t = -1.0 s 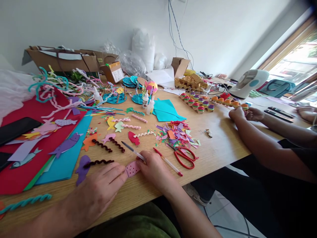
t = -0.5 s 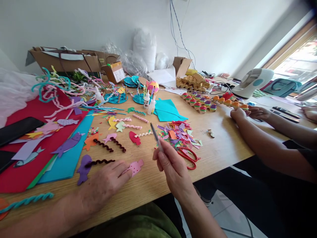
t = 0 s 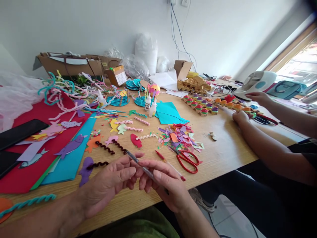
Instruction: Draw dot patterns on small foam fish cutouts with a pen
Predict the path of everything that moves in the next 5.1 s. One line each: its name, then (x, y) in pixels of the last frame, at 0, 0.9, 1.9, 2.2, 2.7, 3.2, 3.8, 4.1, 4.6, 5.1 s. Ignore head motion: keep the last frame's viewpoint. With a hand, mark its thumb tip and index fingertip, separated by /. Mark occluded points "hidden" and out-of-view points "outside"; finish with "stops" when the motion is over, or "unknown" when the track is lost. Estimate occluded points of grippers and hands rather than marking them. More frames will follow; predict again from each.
black pen with clear barrel: (147, 172) (159, 175) (159, 177) stops
left hand: (139, 170)/(144, 164) (136, 166)/(142, 164) (127, 179)/(140, 173) stops
right hand: (154, 172)/(141, 164) (147, 168)/(150, 167) (146, 172)/(142, 176) stops

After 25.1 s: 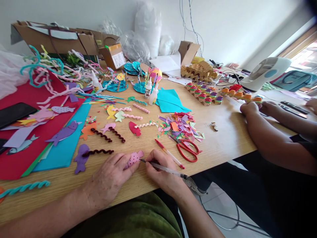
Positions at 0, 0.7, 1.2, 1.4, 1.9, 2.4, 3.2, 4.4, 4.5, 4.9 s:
black pen with clear barrel: (163, 168) (162, 168) (183, 171) (189, 161) (179, 151) (172, 144) (170, 142) stops
red pen with clear barrel: (169, 153) (169, 153) (169, 153) (169, 153) (169, 153) (169, 153) hidden (147, 169) (146, 167) (160, 163)
left hand: (126, 169)/(140, 160) (127, 169)/(141, 159) (124, 169)/(140, 161) (121, 168)/(139, 163) (123, 167)/(141, 158) (124, 164)/(143, 157) (111, 162)/(127, 159) (136, 150)/(134, 155) (137, 147)/(134, 151) (117, 158)/(124, 160)
right hand: (149, 163)/(149, 167) (149, 163)/(148, 167) (161, 155)/(160, 158) (173, 142)/(168, 141) (168, 138)/(158, 137) (171, 139)/(164, 141) (168, 149)/(164, 150) (145, 164)/(142, 155) (133, 173)/(136, 155) (149, 158)/(144, 157)

